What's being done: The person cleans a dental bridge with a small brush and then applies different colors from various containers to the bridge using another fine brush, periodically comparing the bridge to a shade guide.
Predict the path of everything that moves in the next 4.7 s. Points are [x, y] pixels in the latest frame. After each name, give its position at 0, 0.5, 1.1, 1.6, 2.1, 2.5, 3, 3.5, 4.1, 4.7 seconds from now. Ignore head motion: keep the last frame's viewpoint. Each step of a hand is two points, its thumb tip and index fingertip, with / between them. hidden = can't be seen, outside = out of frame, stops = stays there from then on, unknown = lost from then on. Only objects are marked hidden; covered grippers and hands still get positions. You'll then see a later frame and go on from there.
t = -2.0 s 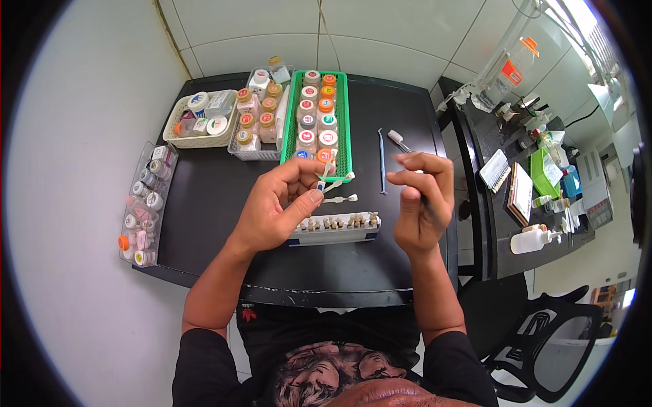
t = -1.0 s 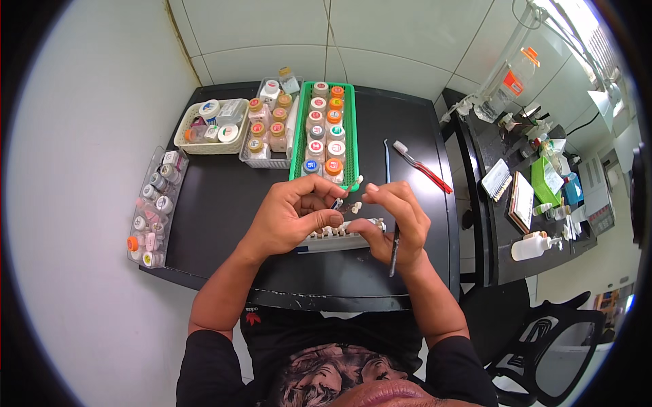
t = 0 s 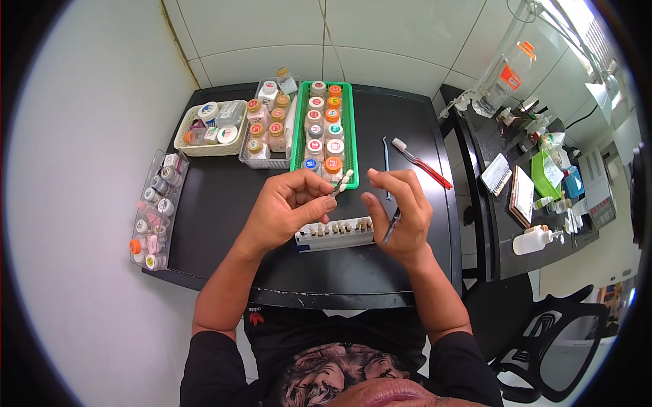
black-handled fine brush: [393, 222] [383, 231] [387, 234] [386, 229] [451, 207] [409, 210] [420, 209] [420, 207] [409, 215] [413, 215]
bunch of tooth shade tabs: [339, 186] [353, 208] [346, 206] [345, 202] [336, 188] stops
left hand: [331, 200]/[331, 190] [344, 211]/[344, 200] [339, 211]/[343, 197] [339, 207]/[341, 194] [334, 196]/[339, 178] [334, 197]/[339, 181] stops
right hand: [364, 194]/[370, 171] [358, 208]/[360, 193] [353, 208]/[360, 197] [355, 205]/[363, 186] [421, 188]/[418, 174] [392, 198]/[391, 195] [391, 197]/[396, 194] [392, 194]/[396, 193] [380, 202]/[390, 199] [382, 208]/[392, 202]

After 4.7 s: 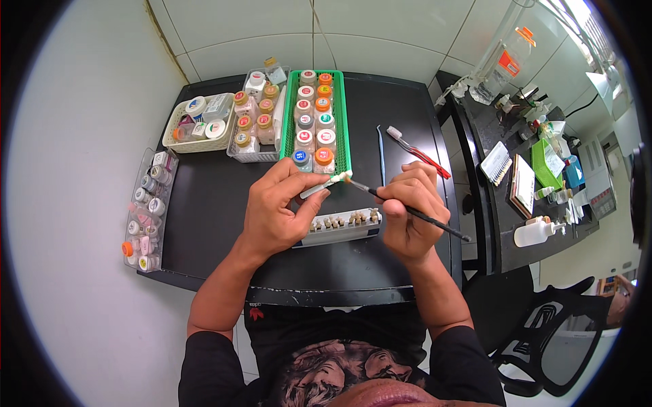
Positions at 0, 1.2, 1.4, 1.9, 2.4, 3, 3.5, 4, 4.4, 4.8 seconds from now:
black-handled fine brush: [407, 209] [410, 213] [393, 219] [401, 210] [413, 205] [412, 195] [403, 206] [411, 207] [416, 192] [409, 209]
right hand: [374, 202]/[385, 194] [377, 212]/[386, 195] [360, 220]/[372, 200] [374, 200]/[381, 188] [385, 188]/[390, 187] [392, 179]/[392, 183] [384, 183]/[386, 185] [387, 184]/[388, 187] [391, 178]/[392, 181] [382, 189]/[387, 186]

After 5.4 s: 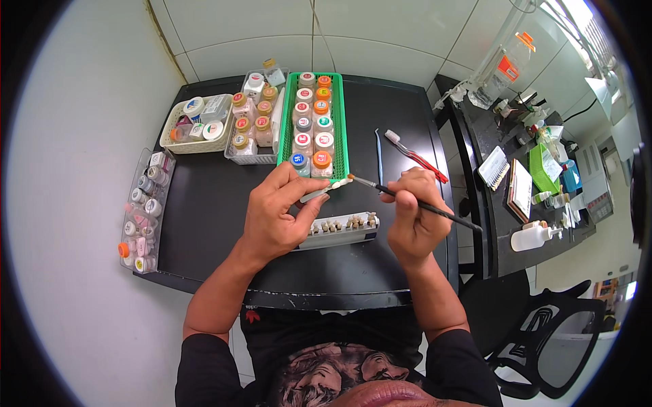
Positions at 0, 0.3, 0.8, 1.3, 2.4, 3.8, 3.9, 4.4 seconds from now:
black-handled fine brush: [415, 202] [415, 207] [408, 197] [411, 201] [412, 205] [401, 220] [400, 220] [398, 205]
left hand: [323, 197]/[328, 180] [323, 197]/[328, 180] [322, 195]/[327, 179] [320, 197]/[325, 180] [321, 198]/[324, 182] [322, 200]/[327, 185] [322, 199]/[327, 184] [328, 209]/[332, 190]
right hand: [383, 188]/[389, 187] [380, 191]/[387, 191] [386, 184]/[391, 186] [388, 187]/[390, 188] [387, 189]/[390, 192] [361, 217]/[375, 205] [363, 217]/[376, 204] [368, 194]/[374, 172]

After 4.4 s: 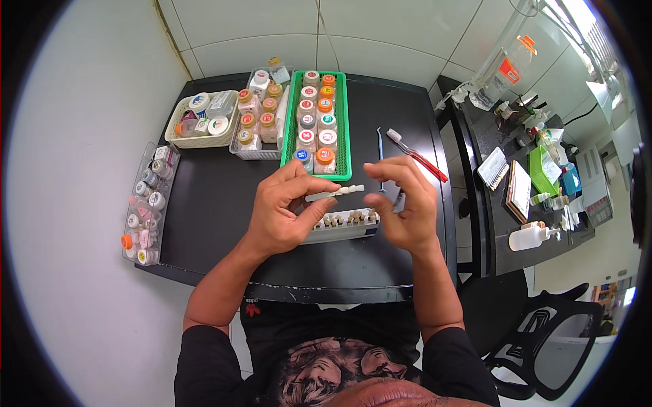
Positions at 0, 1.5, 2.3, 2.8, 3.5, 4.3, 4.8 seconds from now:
black-handled fine brush: [398, 199] [402, 178] [372, 197] stops
bunch of tooth shade tabs: [335, 192] [266, 215] [283, 213] [285, 218] [285, 217] [286, 215] [285, 210]
left hand: [331, 202]/[335, 184] [269, 220]/[271, 213] [282, 222]/[282, 217] [289, 238]/[283, 227] [291, 239]/[282, 229] [292, 223]/[290, 214] [293, 215]/[288, 211]
right hand: [370, 188]/[376, 167] [390, 178]/[388, 168] [370, 218]/[373, 196] stops

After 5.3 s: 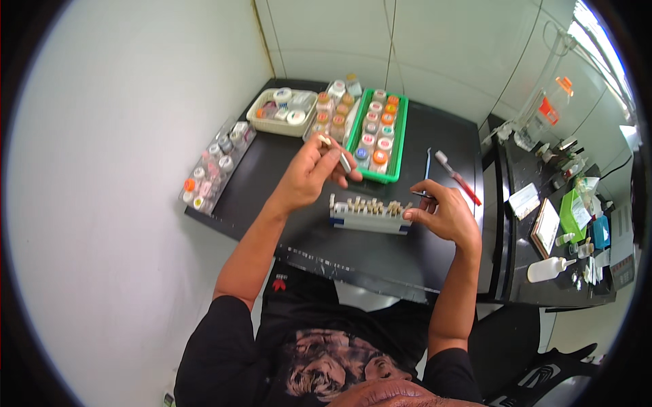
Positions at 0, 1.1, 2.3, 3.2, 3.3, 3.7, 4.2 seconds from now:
black-handled fine brush: [422, 194] [413, 217] [434, 197] [434, 199] [435, 196] stops
bunch of tooth shade tabs: [335, 152] [391, 189] [381, 164] [383, 171] stops
left hand: [336, 148]/[339, 149] [372, 190]/[389, 178] [371, 178]/[375, 163] [371, 186]/[374, 175] stops
right hand: [404, 217]/[416, 192] [393, 192]/[405, 185] [421, 195]/[424, 186] [427, 189]/[428, 184] [424, 187]/[425, 183] [427, 185]/[427, 183] [435, 183]/[433, 182]

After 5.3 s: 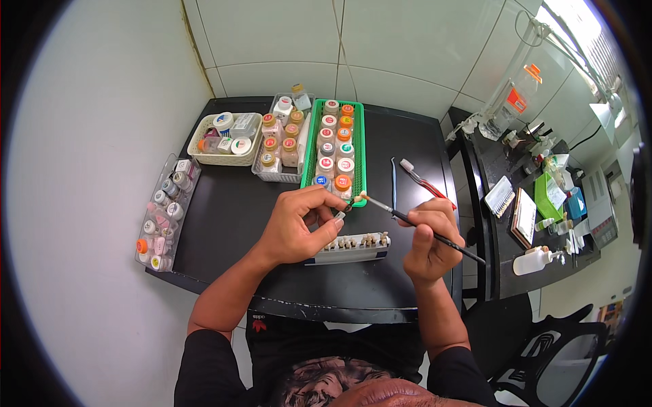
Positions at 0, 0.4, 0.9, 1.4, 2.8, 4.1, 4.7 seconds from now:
black-handled fine brush: [423, 228] [423, 230] [423, 232] [415, 235] [400, 212] [423, 236] [424, 235]
bunch of tooth shade tabs: [349, 207] [350, 207] [344, 201] [347, 205] [360, 210] [347, 197] [346, 186]
left hand: [337, 222]/[341, 209] [337, 222]/[342, 209] [330, 211]/[341, 194] [330, 215]/[346, 199] [343, 218]/[351, 205] [338, 211]/[343, 189] [335, 200]/[343, 181]
right hand: [409, 218]/[406, 215] [411, 219]/[406, 215] [417, 227]/[414, 219] [402, 225]/[404, 220] [377, 213]/[384, 201] [407, 233]/[407, 218] [409, 233]/[409, 217]

